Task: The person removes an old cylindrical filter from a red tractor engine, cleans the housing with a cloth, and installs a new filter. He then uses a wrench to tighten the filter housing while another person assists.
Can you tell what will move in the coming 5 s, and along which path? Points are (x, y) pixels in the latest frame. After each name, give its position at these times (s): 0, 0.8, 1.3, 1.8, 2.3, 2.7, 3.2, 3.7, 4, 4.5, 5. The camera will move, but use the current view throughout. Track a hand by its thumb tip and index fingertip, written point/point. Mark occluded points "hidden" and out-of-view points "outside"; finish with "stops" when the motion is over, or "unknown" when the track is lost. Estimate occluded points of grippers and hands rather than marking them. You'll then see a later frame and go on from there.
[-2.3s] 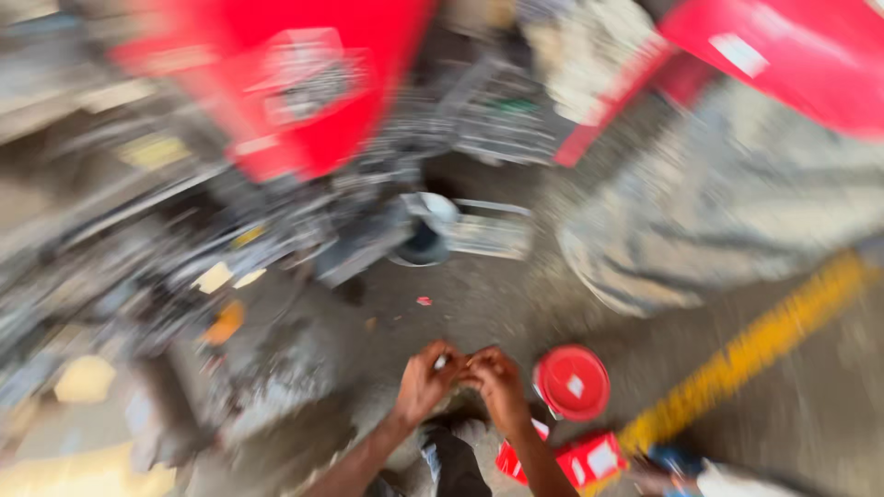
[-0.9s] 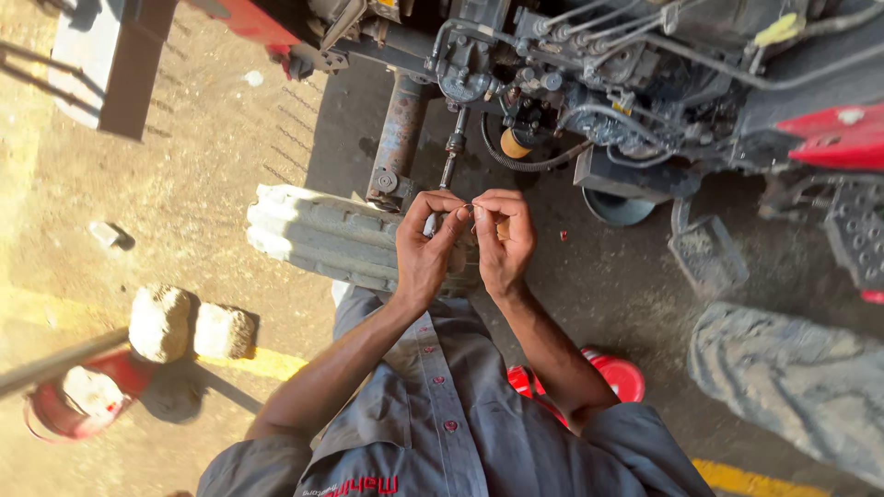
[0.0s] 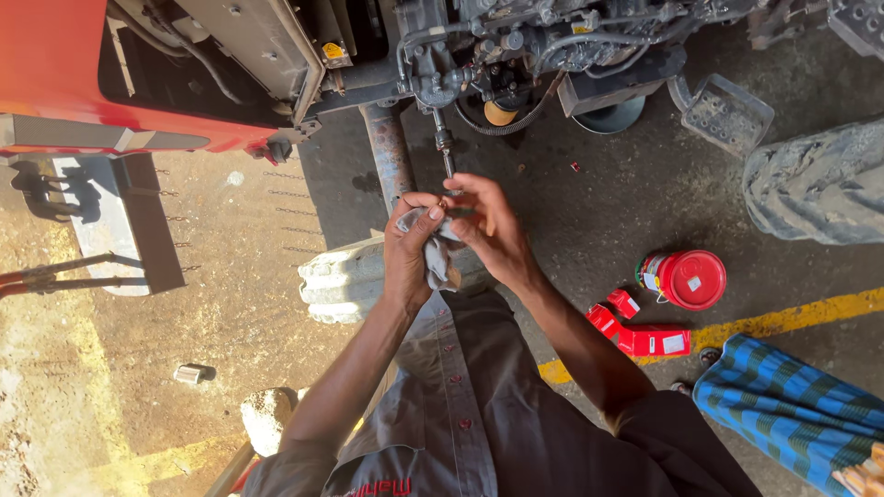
small grey-white cloth rag: (437, 255) (441, 279) stops
long steel bolt: hidden hidden (433, 61) (435, 33) (494, 180) (480, 205) (493, 254) (463, 254) (460, 251) (460, 252) (454, 247)
tiny sealing washer: (442, 203) (378, 206) (389, 223) (389, 208) (442, 190) (444, 209) (452, 220) (459, 223) (460, 223) (463, 225) (454, 217)
left hand: (435, 211)/(432, 204) (370, 217)/(369, 202) (376, 228)/(378, 214) (376, 215)/(381, 201) (429, 199)/(430, 184) (435, 215)/(440, 200) (443, 218)/(451, 210) (451, 226)/(452, 213) (456, 230)/(457, 214) (459, 234)/(462, 221) (449, 226)/(452, 212)
right hand: (458, 230)/(458, 185) (452, 142)/(452, 136) (439, 65)/(443, 44) (447, 29)/(454, 17) (537, 176)/(525, 166) (524, 205)/(513, 197) (501, 216)/(499, 218) (471, 228)/(480, 224) (466, 228)/(475, 228) (468, 229)/(476, 225) (464, 238)/(455, 223)

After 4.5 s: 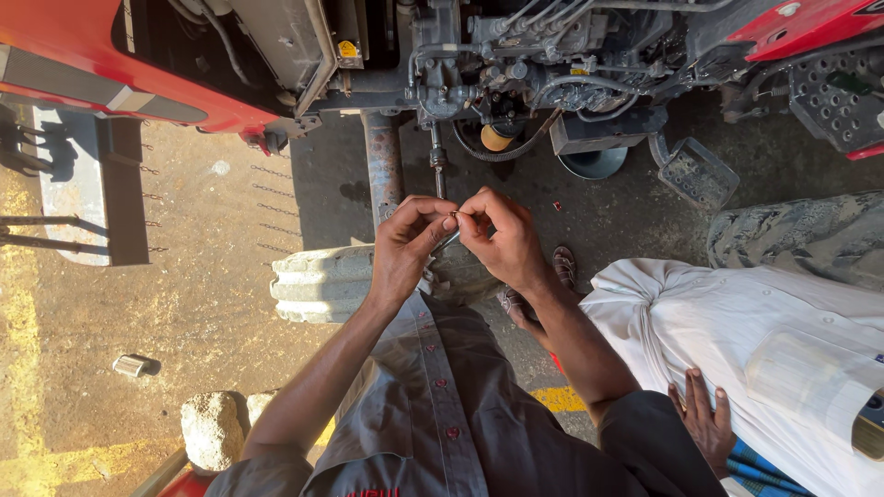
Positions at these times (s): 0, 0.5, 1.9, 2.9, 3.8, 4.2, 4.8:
small grey-white cloth rag: (427, 280) (427, 280) (427, 280) (427, 280) (418, 268) (431, 273) (499, 329)
long steel bolt: (447, 240) (443, 233) (468, 216) (482, 91) (445, 78) hidden hidden
left hand: (449, 223)/(453, 212) (440, 215)/(444, 202) (451, 219)/(459, 206) (409, 224)/(418, 208) (416, 283)/(416, 261) (415, 258)/(409, 255) (484, 285)/(469, 292)
right hand: (458, 219)/(467, 215) (454, 226)/(447, 210) (474, 219)/(474, 201) (493, 84)/(494, 69) (443, 81)/(444, 61) (472, 170)/(469, 164) (519, 320)/(514, 314)

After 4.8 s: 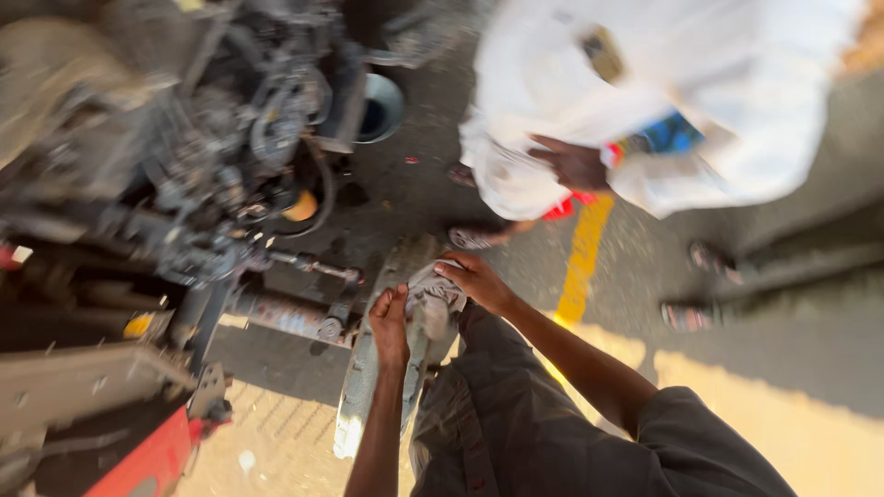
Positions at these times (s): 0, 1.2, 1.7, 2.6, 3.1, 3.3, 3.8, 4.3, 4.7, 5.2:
small grey-white cloth rag: (435, 293) (702, 207) (695, 133) (619, 157) (680, 105) (717, 74) outside outside outside hidden
small red cardboard filter box: hidden (565, 169) (565, 169) (553, 175) (641, 111) (689, 68) outside outside outside outside
left hand: (398, 287)/(401, 302) (697, 177)/(708, 189) (694, 119)/(695, 124) (557, 174)/(553, 160) (653, 115)/(634, 105) (706, 76)/(678, 55) outside outside outside outside
right hand: (440, 268)/(437, 269) (743, 177)/(748, 163) (718, 96)/(712, 114) (610, 147)/(602, 146) (653, 104)/(634, 103) (706, 65)/(685, 62) outside outside outside outside

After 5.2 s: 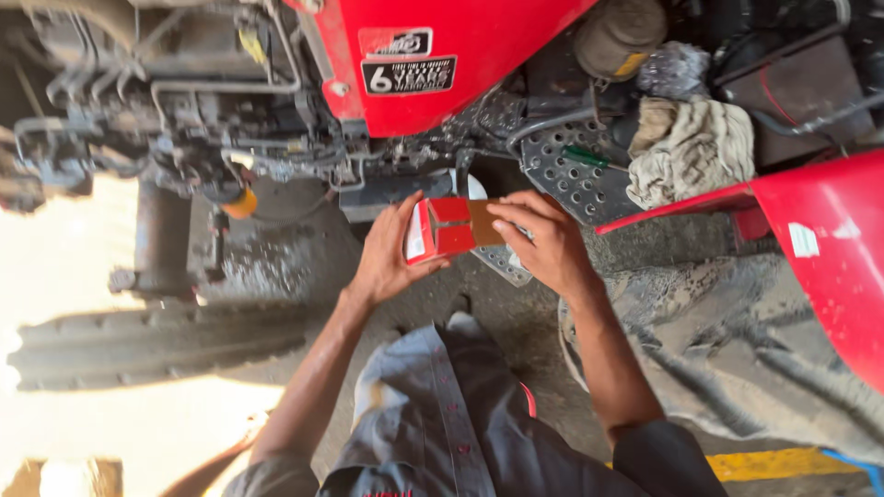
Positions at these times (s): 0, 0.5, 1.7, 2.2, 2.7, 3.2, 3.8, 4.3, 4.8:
small grey-white cloth rag: hidden hidden (484, 220) (386, 281) (210, 370) (196, 372) (238, 387) (321, 334) (337, 326)
small red cardboard filter box: (442, 229) (433, 199) (327, 284) (297, 373) outside outside stops
white plastic bag: hidden hidden (424, 202) (336, 294) (150, 382) (117, 362) (182, 344) (228, 296) (253, 301)
pleated cylindrical filter: hidden hidden (422, 204) (335, 296) (149, 384) (114, 364) (179, 346) (252, 291) (255, 300)
left hand: (448, 267)/(415, 190) (443, 226)/(396, 172) (332, 314)/(271, 286) (262, 417)/(273, 405) outside (46, 385)/(79, 335) (127, 355)/(153, 316) (159, 337)/(163, 333) (233, 338)/(207, 297)
right hand: (501, 223)/(496, 206) (458, 214)/(467, 201) (465, 189)/(443, 165) (347, 256)/(328, 268) (155, 345)/(153, 344) (170, 350)/(169, 336) (211, 384)/(198, 299) (267, 297)/(270, 258) (277, 287)/(277, 270)

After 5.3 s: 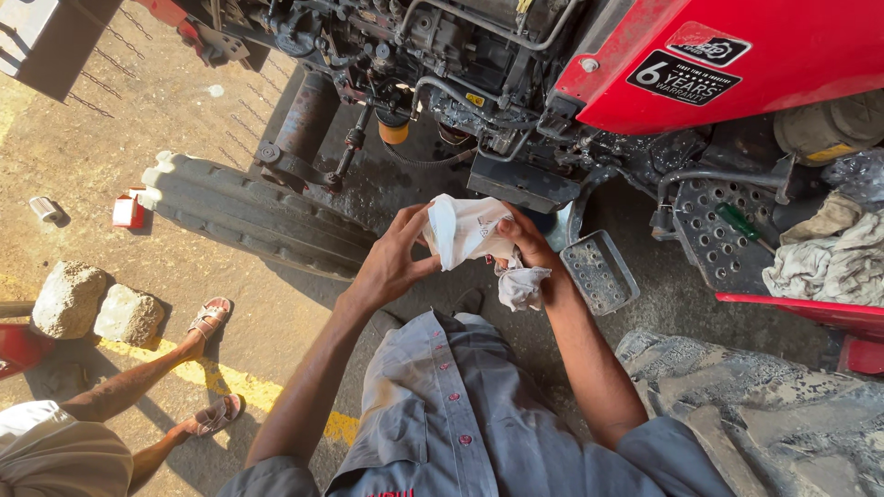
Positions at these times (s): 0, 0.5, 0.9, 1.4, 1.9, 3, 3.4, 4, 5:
small grey-white cloth rag: (521, 284) (492, 284) (474, 264) (507, 251) (512, 253) (515, 251) (518, 246) (732, 287) (725, 289)
white plastic bag: (467, 229) (441, 214) (447, 212) (479, 204) (497, 205) (507, 206) (517, 201) (791, 262) (798, 265)
pleated cylindrical filter: (461, 229) (432, 217) (421, 218) (431, 223) (425, 228) (467, 282) (447, 282) (556, 263) (768, 269)
thin rubber gasket ring: hidden hidden hidden hidden hidden hidden hidden (579, 212) (658, 207)
left hand: (446, 262)/(433, 201) (411, 227)/(427, 202) (392, 222)/(422, 208) (400, 229)/(433, 213) (390, 234)/(432, 216) (462, 276)/(469, 232) (435, 256)/(460, 237) (557, 222)/(572, 239) (745, 260)/(730, 247)
right hand: (505, 224)/(482, 206) (478, 236)/(480, 196) (513, 209)/(512, 205) (546, 181)/(536, 171) (550, 176)/(522, 171) (542, 169)/(524, 158) (573, 183)/(559, 168) (794, 292)/(802, 292) (777, 273)/(765, 269)

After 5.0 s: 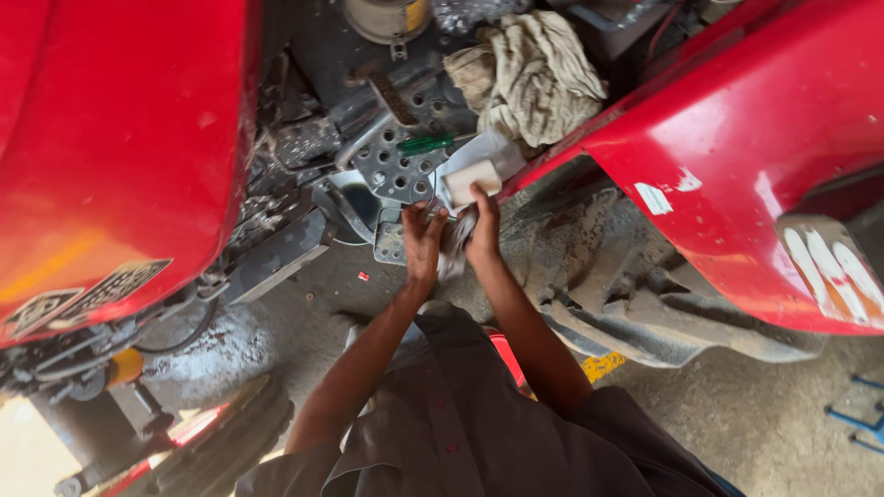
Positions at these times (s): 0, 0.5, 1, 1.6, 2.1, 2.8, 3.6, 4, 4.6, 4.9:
small grey-white cloth rag: (457, 242) (445, 214) (355, 326) outside outside outside outside outside outside outside
white plastic bag: (486, 156) (484, 153) (470, 173) (470, 173) (470, 173) hidden hidden hidden hidden hidden
pleated cylindrical filter: (471, 184) (478, 163) (478, 164) (478, 164) (478, 164) hidden hidden hidden hidden hidden
thin rubber gasket ring: (311, 286) (348, 227) (317, 278) (134, 467) outside outside hidden hidden hidden hidden
left hand: (439, 212)/(425, 204) (351, 244)/(366, 244) (329, 289)/(344, 276) outside outside outside outside outside outside outside
right hand: (475, 189)/(470, 185) (473, 177)/(487, 178) (355, 314)/(334, 302) (155, 474)/(158, 466) outside outside outside outside outside outside

